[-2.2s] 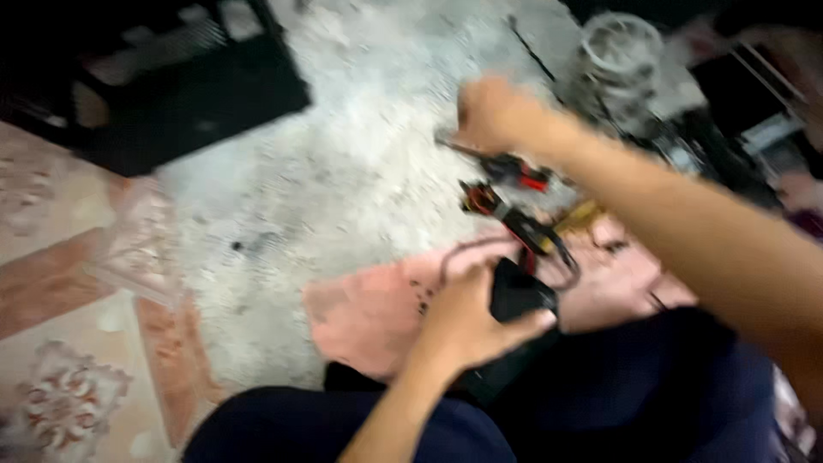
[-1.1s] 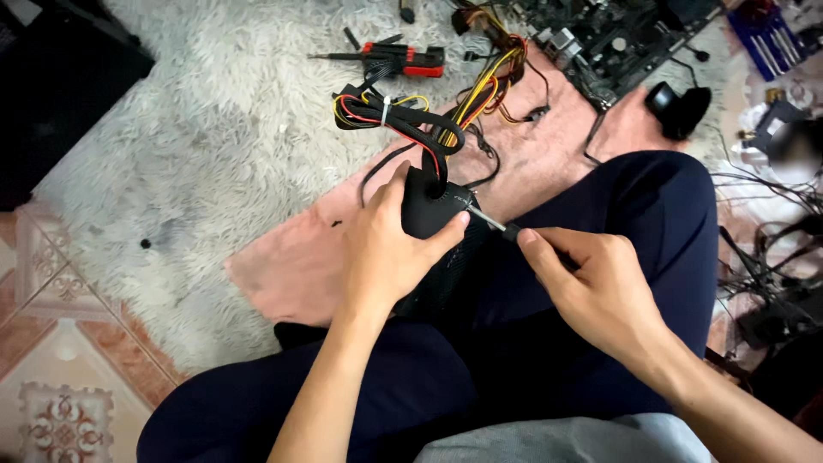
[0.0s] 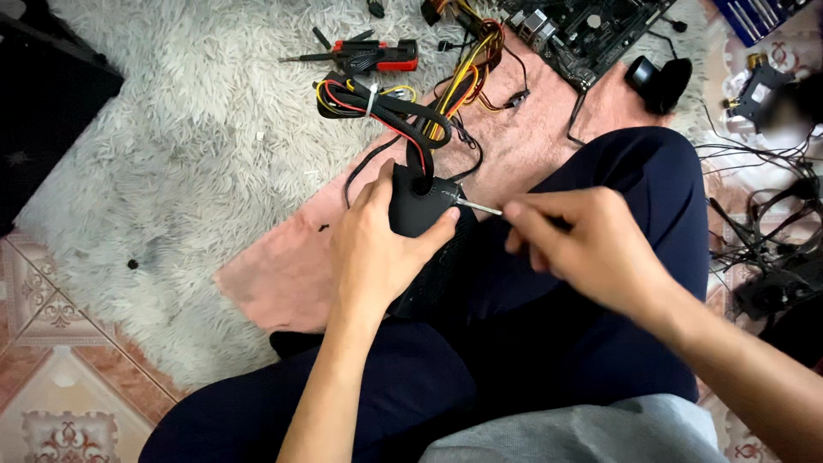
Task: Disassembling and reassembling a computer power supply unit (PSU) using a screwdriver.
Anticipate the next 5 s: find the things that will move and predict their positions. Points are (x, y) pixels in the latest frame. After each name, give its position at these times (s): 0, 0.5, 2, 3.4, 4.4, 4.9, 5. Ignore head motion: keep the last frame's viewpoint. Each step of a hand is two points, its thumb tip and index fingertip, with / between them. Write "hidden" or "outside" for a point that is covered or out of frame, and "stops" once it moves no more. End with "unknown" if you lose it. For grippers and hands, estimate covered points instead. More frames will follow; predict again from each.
black power supply unit with cables: (431, 240) (428, 242) (422, 250) (418, 252) (416, 253) stops
black-handled screwdriver: (525, 217) (516, 221) (500, 216) (497, 214) (492, 219) stops
left hand: (452, 214)/(387, 160) (451, 214)/(387, 160) (440, 218)/(379, 170) (436, 221)/(378, 171) (429, 221)/(378, 175) stops
right hand: (507, 211)/(508, 237) (519, 211)/(503, 204) (497, 195)/(484, 204) (490, 206)/(482, 204) (473, 216)/(497, 223) (485, 196)/(471, 222) (468, 205)/(476, 241)

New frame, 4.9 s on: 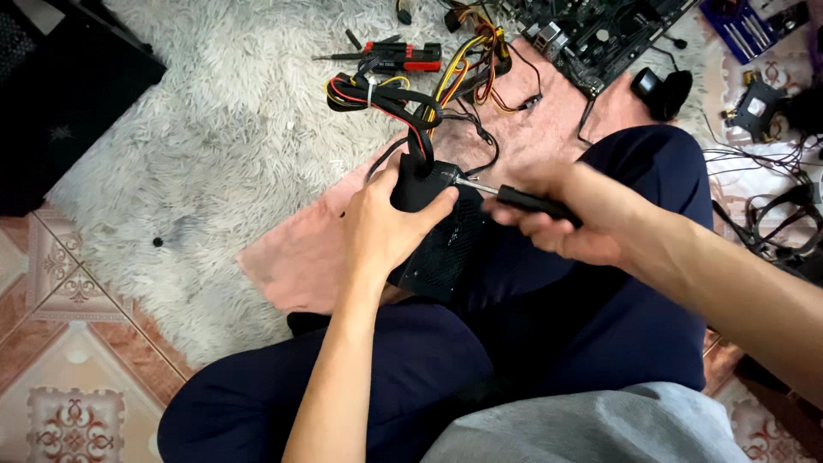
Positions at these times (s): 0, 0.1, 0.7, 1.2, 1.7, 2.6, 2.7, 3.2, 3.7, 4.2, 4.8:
right hand: (506, 175)/(492, 201) (491, 182)/(497, 216) (499, 185)/(488, 205) (499, 183)/(495, 195) (501, 199)/(496, 181) (495, 188)/(491, 188) (510, 172)/(495, 189) (502, 213)/(485, 191) (491, 198)/(508, 192) (485, 203)/(503, 181) (488, 202)/(496, 177)

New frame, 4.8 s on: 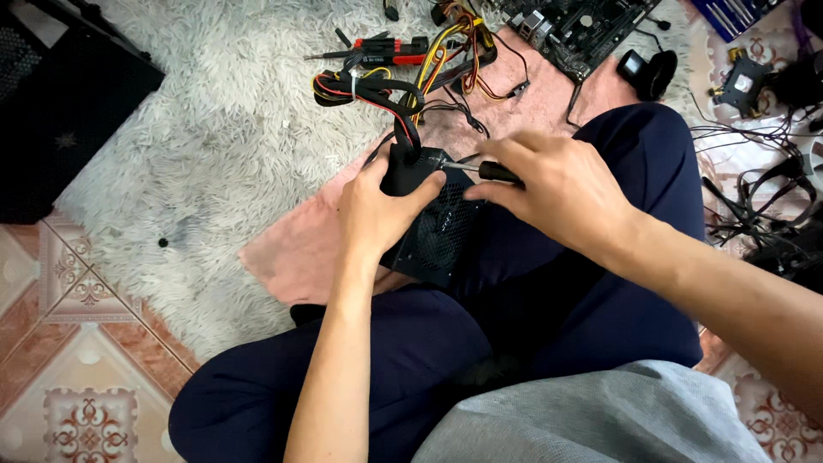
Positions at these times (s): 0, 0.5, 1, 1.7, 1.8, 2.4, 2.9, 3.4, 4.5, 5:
black power supply unit with cables: (427, 215) (428, 214) (433, 207) (405, 238) (395, 239) (410, 213) (432, 216) (440, 224) stops
black-handled screwdriver: (499, 172) (512, 164) (469, 159) (337, 176) (316, 190) (518, 105) (501, 120) (500, 95) stops
left hand: (442, 183)/(401, 150) (444, 179)/(397, 145) (416, 150)/(394, 148) (459, 189)/(425, 169) (444, 195)/(423, 186) (433, 195)/(381, 139) (408, 252)/(398, 173) (385, 234)/(399, 171) (394, 210)/(408, 174) (403, 188)/(416, 168)
right hand: (477, 184)/(484, 158) (503, 180)/(501, 155) (445, 161)/(464, 181) (371, 182)/(373, 163) (349, 196)/(352, 183) (505, 124)/(508, 103) (484, 146)/(481, 130) (472, 191)/(457, 185) (484, 193)/(472, 192) (487, 190)/(474, 191)

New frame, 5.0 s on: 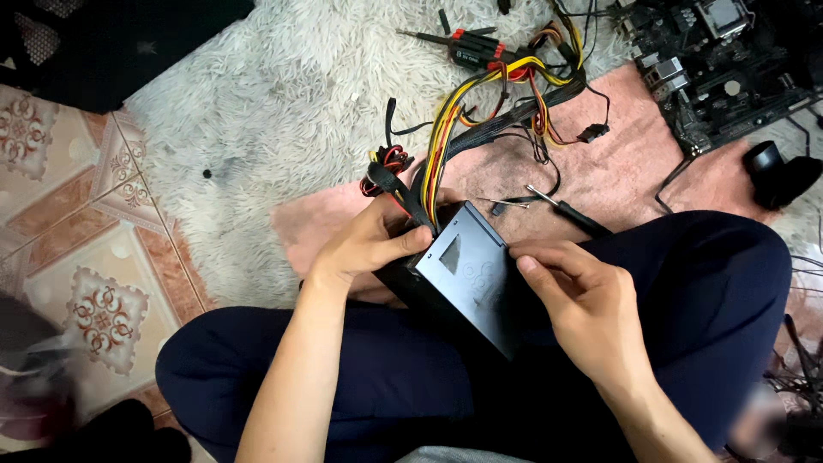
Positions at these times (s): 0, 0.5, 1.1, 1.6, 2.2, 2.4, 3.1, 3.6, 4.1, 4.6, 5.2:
black power supply unit with cables: (453, 280) (460, 271) (457, 261) (466, 264) (479, 254) (485, 248) (517, 244) (515, 226) (502, 209) (463, 205) (430, 185)
left hand: (430, 237)/(457, 209) (457, 204)/(455, 216) (474, 199)/(467, 205) (489, 196)/(483, 201) (371, 205)/(413, 171) (420, 276)/(402, 172) (433, 305)/(401, 181) (438, 292)/(402, 175) (476, 332)/(379, 174) (428, 256)/(362, 167) (347, 200)/(366, 176)
right hand: (522, 263)/(508, 257) (516, 253)/(506, 248) (493, 231)/(506, 212) (488, 258)/(516, 188) (562, 157)/(502, 182) (562, 166)/(502, 188) (571, 213)/(532, 223) (568, 235)/(531, 243) (559, 236)/(525, 245) (547, 232)/(514, 243) (546, 235)/(515, 247)

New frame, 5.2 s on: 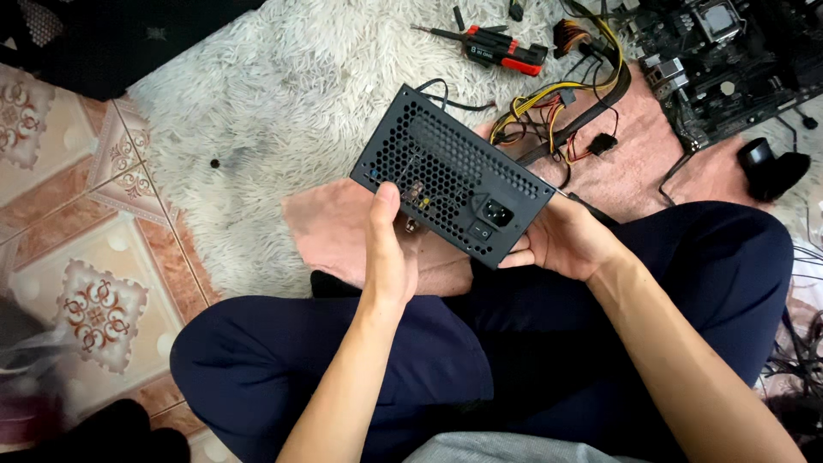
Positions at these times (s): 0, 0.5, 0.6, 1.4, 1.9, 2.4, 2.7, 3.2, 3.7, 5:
black power supply unit with cables: (454, 177) (460, 182) (463, 183) (407, 182) (450, 191) (571, 244) (572, 244) (580, 245) stops
black-handled screwdriver: (588, 207) (588, 207) (588, 207) (574, 203) (665, 168) (739, 357) (719, 363) (716, 368) (710, 363) (707, 375)
left hand: (389, 184)/(396, 165) (408, 176)/(401, 164) (413, 176)/(404, 165) (363, 207)/(395, 174) (434, 207)/(416, 174) (603, 280)/(487, 226) (608, 294)/(503, 225) (615, 297)/(509, 223) stops
right hand: (561, 229)/(529, 242) (546, 186)/(505, 207) (545, 185)/(506, 206) (569, 218)/(578, 203) (664, 194)/(664, 184) (734, 368)/(703, 334) (722, 371)/(688, 343) (716, 365)/(678, 340) (716, 353)/(669, 340) (707, 351)/(669, 362)

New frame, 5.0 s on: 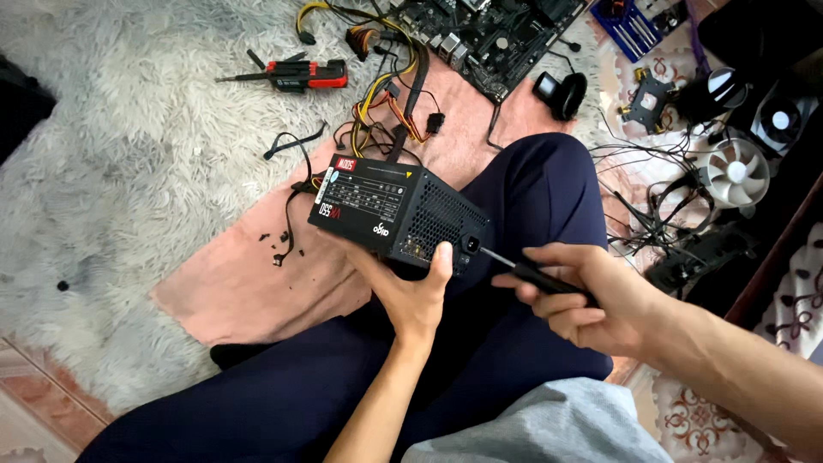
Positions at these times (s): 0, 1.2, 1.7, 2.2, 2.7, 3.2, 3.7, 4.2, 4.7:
black-handled screwdriver: (538, 275) (530, 264) (526, 272) (528, 264) (533, 267) (525, 265) (521, 263) (525, 263) (528, 264)
left hand: (449, 248)/(337, 222) (444, 249)/(327, 233) (440, 253)/(330, 235) (438, 250)/(332, 230) (441, 249)/(337, 230) (439, 251)/(335, 231) (433, 247)/(335, 233) stops
right hand: (527, 257)/(509, 278) (518, 262)/(509, 259) (517, 281)/(513, 258) (517, 265)/(510, 264) (526, 240)/(514, 278) (523, 277)/(506, 263) (514, 276)/(504, 261) (515, 271)/(513, 258) (524, 273)/(514, 252)

